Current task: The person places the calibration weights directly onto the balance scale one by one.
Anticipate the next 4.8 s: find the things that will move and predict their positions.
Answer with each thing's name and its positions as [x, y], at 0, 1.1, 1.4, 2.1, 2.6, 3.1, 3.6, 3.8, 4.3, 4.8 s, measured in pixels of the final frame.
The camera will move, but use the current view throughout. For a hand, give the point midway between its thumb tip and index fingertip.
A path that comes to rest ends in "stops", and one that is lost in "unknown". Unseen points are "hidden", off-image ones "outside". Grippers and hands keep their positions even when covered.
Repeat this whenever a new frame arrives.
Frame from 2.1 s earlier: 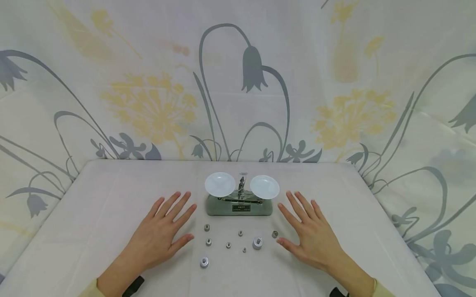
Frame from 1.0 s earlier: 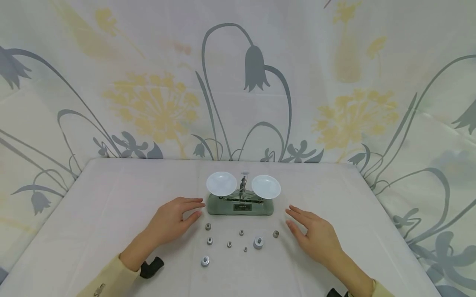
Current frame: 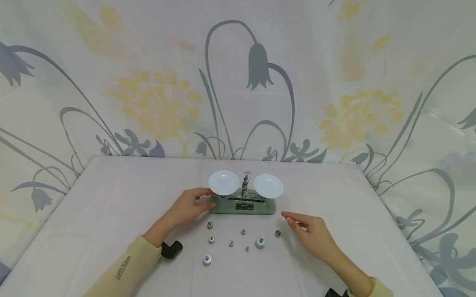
medium steel calibration weight: [277, 233] [277, 233] [278, 234] [278, 234] [279, 232] [282, 225] [285, 214] [286, 209] [285, 199] [280, 188]
right hand: [285, 216] [278, 232] [278, 233] [277, 233] [279, 232] [281, 225] [285, 214] [286, 210] [286, 199] [281, 189]

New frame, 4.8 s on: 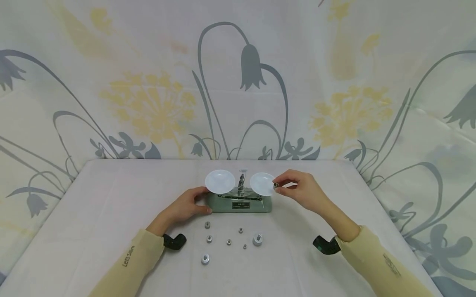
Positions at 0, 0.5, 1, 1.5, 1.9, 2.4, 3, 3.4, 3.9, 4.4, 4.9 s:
medium steel calibration weight: [276, 186] [267, 179] [260, 178] [257, 179] stops
right hand: [277, 187] [269, 179] [262, 179] [259, 180] [258, 181] [261, 178] [272, 181] [277, 189] [274, 208] [266, 226] [260, 238]

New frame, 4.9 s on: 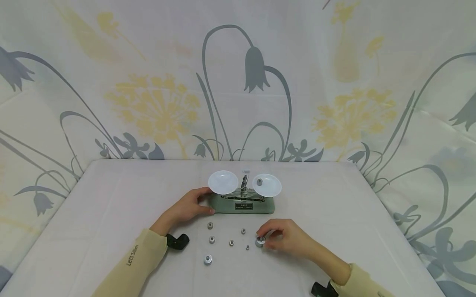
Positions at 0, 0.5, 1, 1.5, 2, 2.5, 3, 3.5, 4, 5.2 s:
large steel calibration weight: [260, 242] [260, 242] [260, 242] [262, 239] [269, 227] [277, 214] [281, 194] [276, 184] [270, 179] [266, 180]
right hand: [263, 239] [261, 241] [261, 241] [264, 238] [270, 228] [277, 214] [282, 194] [278, 184] [271, 180] [268, 178]

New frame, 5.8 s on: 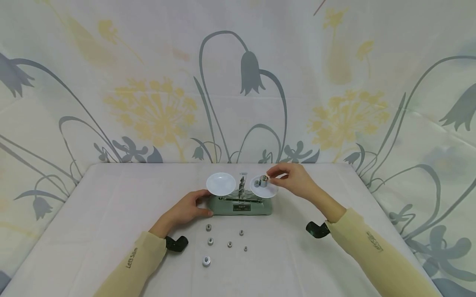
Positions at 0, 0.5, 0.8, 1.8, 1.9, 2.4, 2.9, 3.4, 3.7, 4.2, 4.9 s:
right hand: [271, 178] [280, 183] [282, 189] [269, 215] [267, 217] [256, 230] [247, 243] [246, 248] [246, 248] [247, 248] [253, 242]

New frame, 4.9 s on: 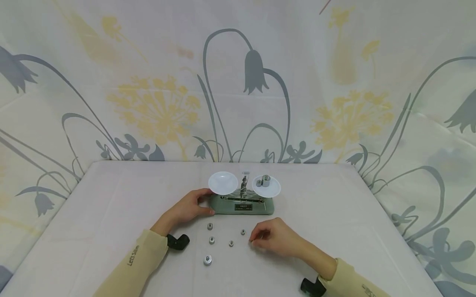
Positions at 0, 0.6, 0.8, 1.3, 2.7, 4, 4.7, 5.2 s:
tiny steel calibration weight: [251, 243] [258, 227] [261, 221] [271, 204] [267, 188] stops
right hand: [254, 241] [262, 226] [264, 222] [273, 205] [271, 187] [269, 187] [274, 191] [273, 202]

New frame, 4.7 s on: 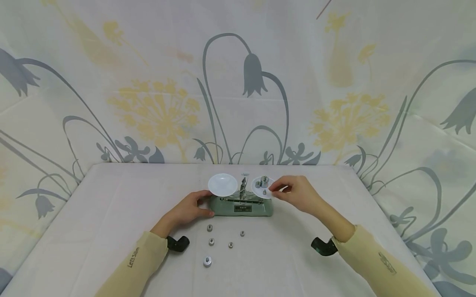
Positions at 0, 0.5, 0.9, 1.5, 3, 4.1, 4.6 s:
small steel calibration weight: [242, 233] [242, 233] [242, 233] [242, 233] [243, 233] [262, 218] [272, 206]
right hand: [273, 192] [272, 203] [265, 213] [250, 227] [245, 232] [263, 218] [273, 206]

